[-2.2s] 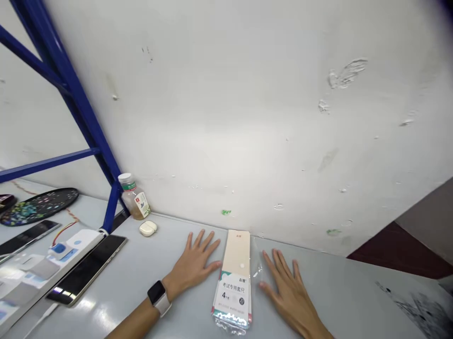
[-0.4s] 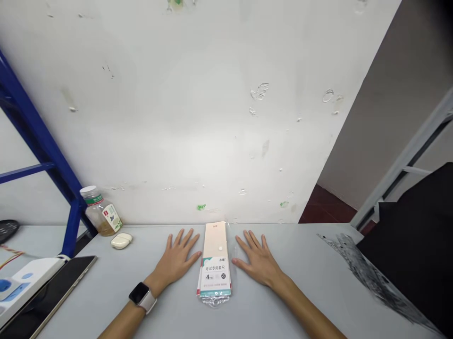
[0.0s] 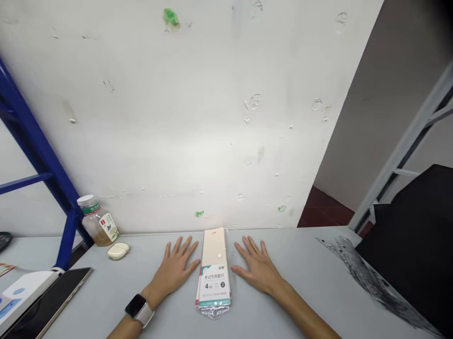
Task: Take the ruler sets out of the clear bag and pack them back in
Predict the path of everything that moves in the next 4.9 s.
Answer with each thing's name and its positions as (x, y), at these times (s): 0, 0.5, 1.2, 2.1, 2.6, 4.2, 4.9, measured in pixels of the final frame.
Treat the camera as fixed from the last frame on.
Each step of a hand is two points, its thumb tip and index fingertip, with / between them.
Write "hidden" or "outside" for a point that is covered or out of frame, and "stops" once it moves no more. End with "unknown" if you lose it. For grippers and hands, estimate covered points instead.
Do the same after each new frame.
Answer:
teal-trimmed ruler set card: (214, 267) (214, 267) (214, 267) (220, 268) (248, 260) (245, 252) (245, 252)
red-trimmed ruler set card: hidden hidden hidden (201, 287) (201, 287) (213, 267) (235, 256)
clear plastic bag: (214, 271) (214, 271) (214, 271) (216, 272) (189, 274) (180, 250) (180, 250)
clear plastic bag: hidden hidden hidden hidden (214, 270) (212, 269) (189, 273)
left hand: (198, 262)/(198, 242) (198, 262)/(198, 242) (204, 269)/(206, 247) (208, 270)/(209, 245) (184, 262)/(189, 239) (200, 266)/(200, 271) (184, 261)/(188, 253)

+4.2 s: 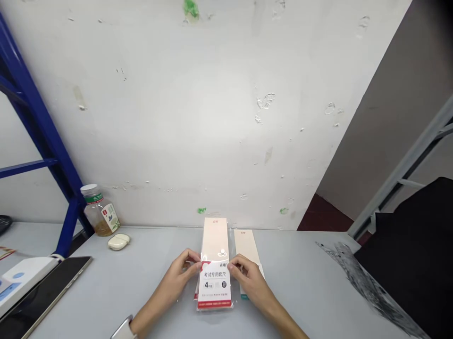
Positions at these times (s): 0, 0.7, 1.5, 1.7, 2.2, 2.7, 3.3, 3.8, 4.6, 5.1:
red-trimmed ruler set card: (215, 263) (238, 254) (247, 251) (247, 251) (247, 251) (247, 251) (247, 251) hidden hidden hidden
red-trimmed ruler set card: hidden (214, 261) (214, 261) (214, 261) (216, 263) (221, 263) (242, 255) (250, 265) (248, 251) (248, 251)
clear plastic bag: (214, 266) (190, 268) hidden hidden hidden hidden hidden hidden hidden hidden
clear plastic bag: hidden (214, 265) (214, 265) (213, 264) (215, 266) (214, 265) (199, 258) (185, 262) (186, 250) (186, 250)
left hand: (202, 261)/(201, 266) (185, 256)/(189, 248) (201, 279)/(209, 263) (201, 281)/(209, 265) (205, 268)/(206, 263) (204, 266)/(208, 257) (190, 256)/(195, 246) (176, 255)/(179, 248) (200, 283)/(211, 278) (202, 283)/(214, 276)
right hand: (229, 263)/(229, 275) (249, 255)/(252, 264) (232, 273)/(227, 269) (230, 274)/(226, 269) (229, 264)/(230, 274) (231, 263)/(235, 270) (251, 254)/(254, 265) (261, 263)/(270, 271) (231, 271)/(228, 274) (226, 274)/(222, 263)

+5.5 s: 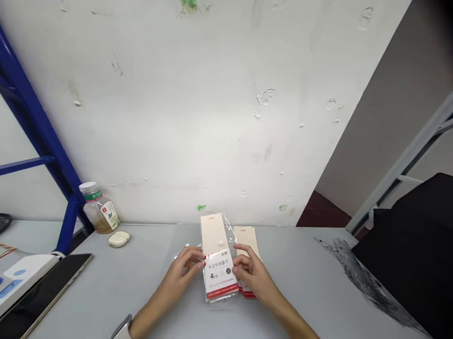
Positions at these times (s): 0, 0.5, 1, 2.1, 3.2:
red-trimmed ruler set card: (217, 255) (218, 262) (236, 254) (243, 254) (241, 260)
clear plastic bag: (219, 258) (220, 267) (217, 260) (198, 261) (203, 265)
left hand: (202, 262)/(205, 263) (210, 270)/(207, 268) (197, 256)/(202, 247) (191, 256)/(194, 242) (191, 261)/(192, 250)
right hand: (232, 267)/(232, 250) (232, 263)/(232, 271) (246, 252)/(250, 260) (252, 247)/(252, 257) (255, 251)/(250, 252)

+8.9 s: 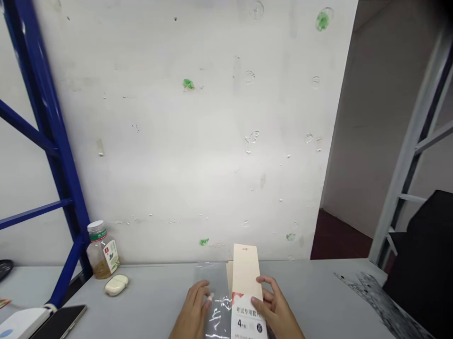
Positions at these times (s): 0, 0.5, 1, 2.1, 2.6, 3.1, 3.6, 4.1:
red-trimmed ruler set card: (229, 278) (229, 278) (229, 278) (229, 278) (229, 278) (229, 278) (243, 317) (253, 325)
red-trimmed ruler set card: (247, 295) (235, 307) (241, 326) (234, 328) (217, 336) (182, 316) (177, 315) (169, 321)
clear plastic bag: (214, 302) (209, 296) (212, 319) (215, 330) outside (182, 321) (176, 320) (168, 325)
left hand: (207, 299)/(212, 302) (215, 306)/(218, 311) (213, 308)/(217, 308) (218, 313)/(223, 317) (224, 320)/(230, 321) (188, 299)/(195, 296) (192, 305)/(199, 297) (213, 312)/(218, 313)
right hand: (253, 296)/(252, 282) (244, 325)/(239, 297) (245, 334)/(242, 300) (245, 326)/(243, 301) outside/(231, 313) (252, 320)/(246, 309) outside/(258, 309) (263, 316)/(264, 298)

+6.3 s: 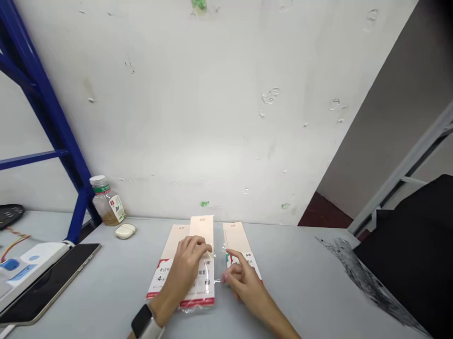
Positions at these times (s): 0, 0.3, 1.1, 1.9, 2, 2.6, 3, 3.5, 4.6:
red-trimmed ruler set card: (238, 247) (238, 247) (248, 258) (237, 279) (236, 279) (229, 276) (226, 278) (233, 262) (223, 269)
red-trimmed ruler set card: (200, 261) (177, 256) (173, 257) stops
clear plastic bag: hidden hidden (203, 267) (212, 278) (211, 279) (207, 276) (206, 278) (212, 261) (219, 267)
clear plastic bag: (200, 265) (178, 258) (173, 261) stops
left hand: (197, 253)/(209, 253) (168, 254)/(185, 248) (210, 260)/(214, 255) (214, 261)/(221, 256) (217, 264)/(223, 260) (214, 263)/(221, 264) (212, 263)/(218, 265) (211, 251)/(208, 243) (226, 264)/(207, 235)
right hand: (226, 273)/(225, 253) (247, 271)/(236, 258) (251, 275)/(253, 261) (240, 273)/(242, 251) (239, 272)/(241, 251) (234, 269)/(236, 253) (230, 274)/(237, 270) (240, 262)/(245, 264) (234, 268)/(236, 270)

